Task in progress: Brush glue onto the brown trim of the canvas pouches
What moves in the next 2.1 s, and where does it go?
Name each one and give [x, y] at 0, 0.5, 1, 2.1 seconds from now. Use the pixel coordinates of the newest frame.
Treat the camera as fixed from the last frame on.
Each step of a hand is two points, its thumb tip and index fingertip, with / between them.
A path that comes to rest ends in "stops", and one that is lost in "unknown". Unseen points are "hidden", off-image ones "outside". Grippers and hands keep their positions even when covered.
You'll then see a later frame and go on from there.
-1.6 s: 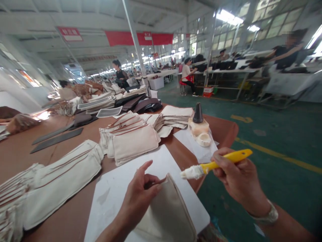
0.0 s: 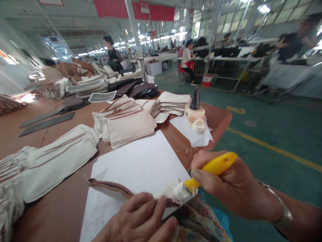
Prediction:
yellow-handled glue brush: [204, 175] hidden hidden [175, 144]
canvas pouch with brown trim: [138, 198] [190, 152] [144, 188] [151, 188]
left hand: [164, 224]/[169, 221] [140, 130]/[133, 94] [104, 165]/[105, 160] [161, 162]/[159, 162]

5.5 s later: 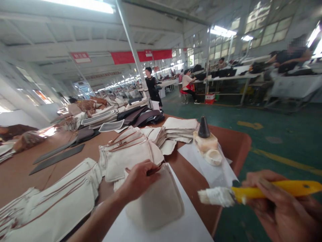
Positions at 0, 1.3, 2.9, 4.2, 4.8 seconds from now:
yellow-handled glue brush: [257, 193] outside outside [185, 198] outside
canvas pouch with brown trim: [153, 198] outside outside outside outside
left hand: [160, 174]/[156, 177] outside unknown
right hand: [254, 179]/[252, 187] [281, 237]/outside [294, 205]/[294, 215] [182, 192]/[185, 197] outside

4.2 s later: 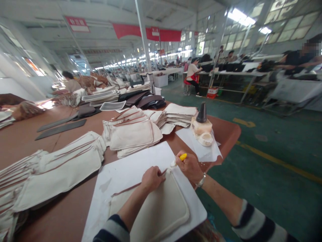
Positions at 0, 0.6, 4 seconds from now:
yellow-handled glue brush: [179, 161] [197, 187] [226, 154]
canvas pouch with brown trim: [151, 208] [139, 225] [65, 184]
canvas pouch with brown trim: [132, 134] [132, 134] [164, 197]
left hand: [162, 177]/[160, 176] [166, 201]/[168, 202] [171, 177]/[168, 178]
right hand: [177, 156]/[178, 160] [192, 182]/[194, 190] [223, 147]/[223, 153]

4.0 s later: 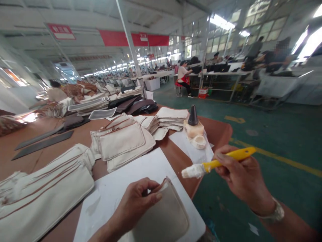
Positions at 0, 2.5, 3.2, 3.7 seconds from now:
yellow-handled glue brush: [218, 163] hidden [170, 175] [188, 170]
canvas pouch with brown trim: [156, 218] [146, 238] [153, 230] outside
left hand: [162, 194]/[161, 194] [135, 190]/[133, 189] [159, 196]/[156, 194] [161, 210]/[161, 218]

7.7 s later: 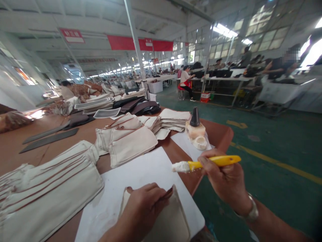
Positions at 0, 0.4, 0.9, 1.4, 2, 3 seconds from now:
yellow-handled glue brush: [205, 163] [212, 197] [247, 190] [251, 160] [159, 164] [182, 153]
canvas pouch with brown trim: [156, 215] [151, 203] [152, 198] [134, 223] [143, 219] [142, 219]
left hand: [165, 197]/[163, 203] [166, 223]/[169, 212] [174, 210]/[166, 203] [113, 165]/[111, 186] [150, 184]/[146, 182] [150, 187]/[151, 188]
right hand: [201, 158]/[200, 164] [205, 187]/[211, 198] [236, 181]/[237, 187] [245, 148]/[245, 157] [159, 158]/[161, 163] [179, 146]/[180, 151]

